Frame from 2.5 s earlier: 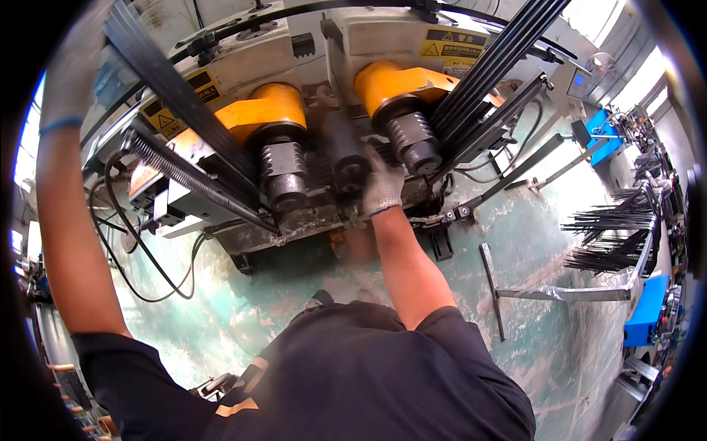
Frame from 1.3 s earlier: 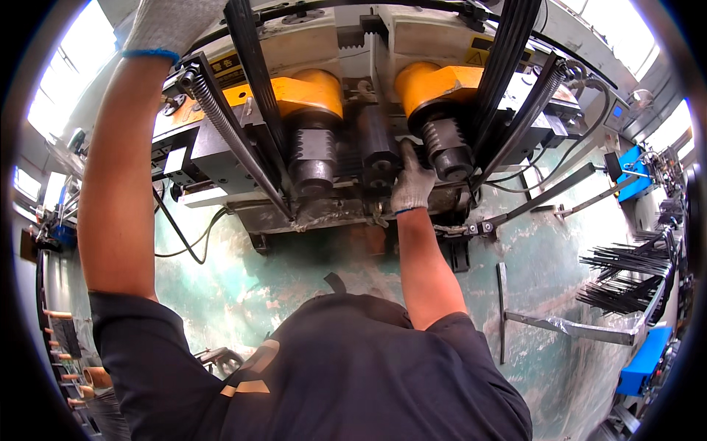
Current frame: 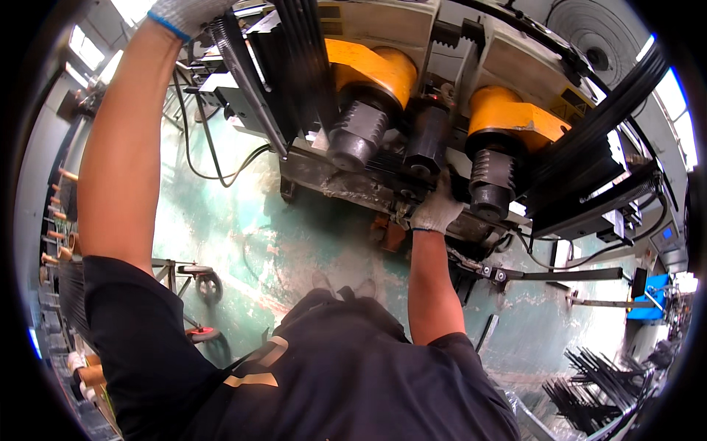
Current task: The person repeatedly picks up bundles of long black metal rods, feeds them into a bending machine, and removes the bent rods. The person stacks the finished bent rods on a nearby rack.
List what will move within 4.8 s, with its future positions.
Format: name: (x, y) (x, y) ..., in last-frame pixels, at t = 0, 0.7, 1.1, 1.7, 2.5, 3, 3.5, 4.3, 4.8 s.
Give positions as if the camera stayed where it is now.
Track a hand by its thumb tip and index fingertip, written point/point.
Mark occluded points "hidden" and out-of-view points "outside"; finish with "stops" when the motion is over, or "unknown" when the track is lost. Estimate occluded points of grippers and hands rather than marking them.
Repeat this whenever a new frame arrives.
bundle of bent black metal rods: (420, 176) (420, 189) (412, 212) (211, 397) hidden hidden hidden hidden hidden
right hand: (445, 171)/(449, 166) (447, 165)/(450, 163) (430, 200)/(444, 178) (260, 227)/(264, 222) unknown

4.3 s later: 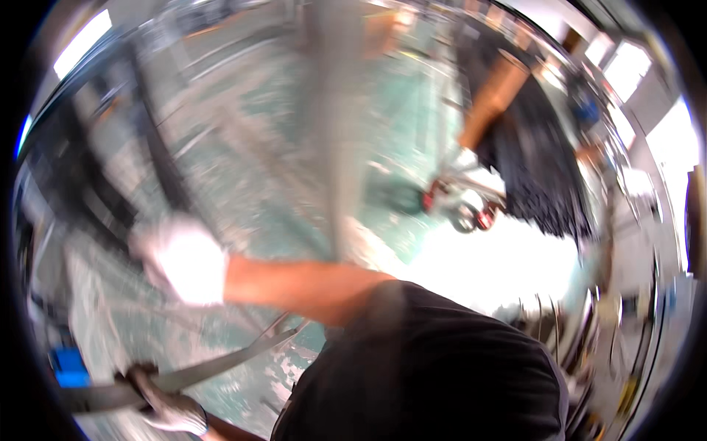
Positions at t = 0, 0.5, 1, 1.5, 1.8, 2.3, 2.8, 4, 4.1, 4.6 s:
bundle of straight black metal rods: hidden hidden hidden (576, 160) (580, 171) (576, 227) (566, 369) (557, 427) (551, 430) (555, 426)
left hand: (140, 369)/(138, 365) (378, 296)/(377, 293) (533, 185)/(536, 178) (549, 184)/(550, 184) (571, 192)/(571, 195) (579, 195)/(579, 201) (626, 272)/(626, 276) (601, 350)/(599, 355) (599, 364)/(597, 369) (609, 341)/(607, 345)
right hand: (165, 258)/(154, 238) (573, 193)/(588, 197) (565, 190)/(567, 193) (573, 197)/(576, 209) (582, 233)/(583, 247) (534, 428)/(537, 431) outside outside outside outside

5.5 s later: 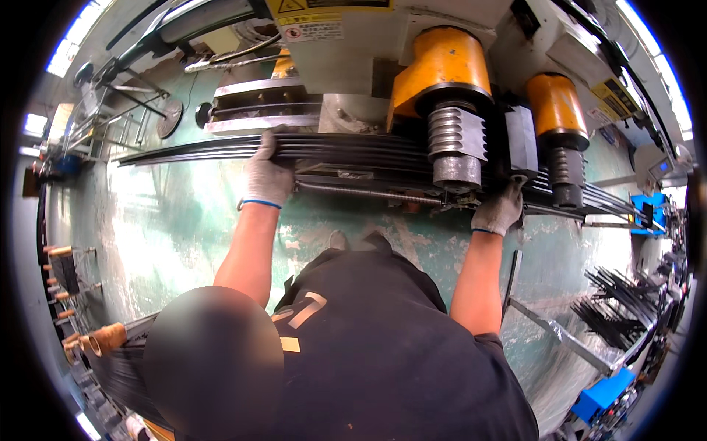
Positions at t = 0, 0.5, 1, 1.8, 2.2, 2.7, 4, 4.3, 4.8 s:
bundle of straight black metal rods: (409, 157) (377, 153) (327, 147) (287, 148) (227, 146) (419, 163) stops
left hand: (265, 132)/(279, 127) (189, 151)/(210, 137) (117, 162)/(128, 159) (119, 154)/(133, 150) (113, 165)/(124, 159) (148, 174)/(170, 167) (146, 173)/(153, 173) (135, 165)/(141, 166) (139, 165)/(145, 167)
right hand: (499, 187)/(508, 173) (496, 225)/(509, 212) (434, 258)/(426, 266) (348, 221)/(348, 220) (259, 163)/(263, 140) (275, 169)/(276, 163) (491, 198)/(491, 182) (491, 181)/(490, 173) (494, 179)/(494, 183)

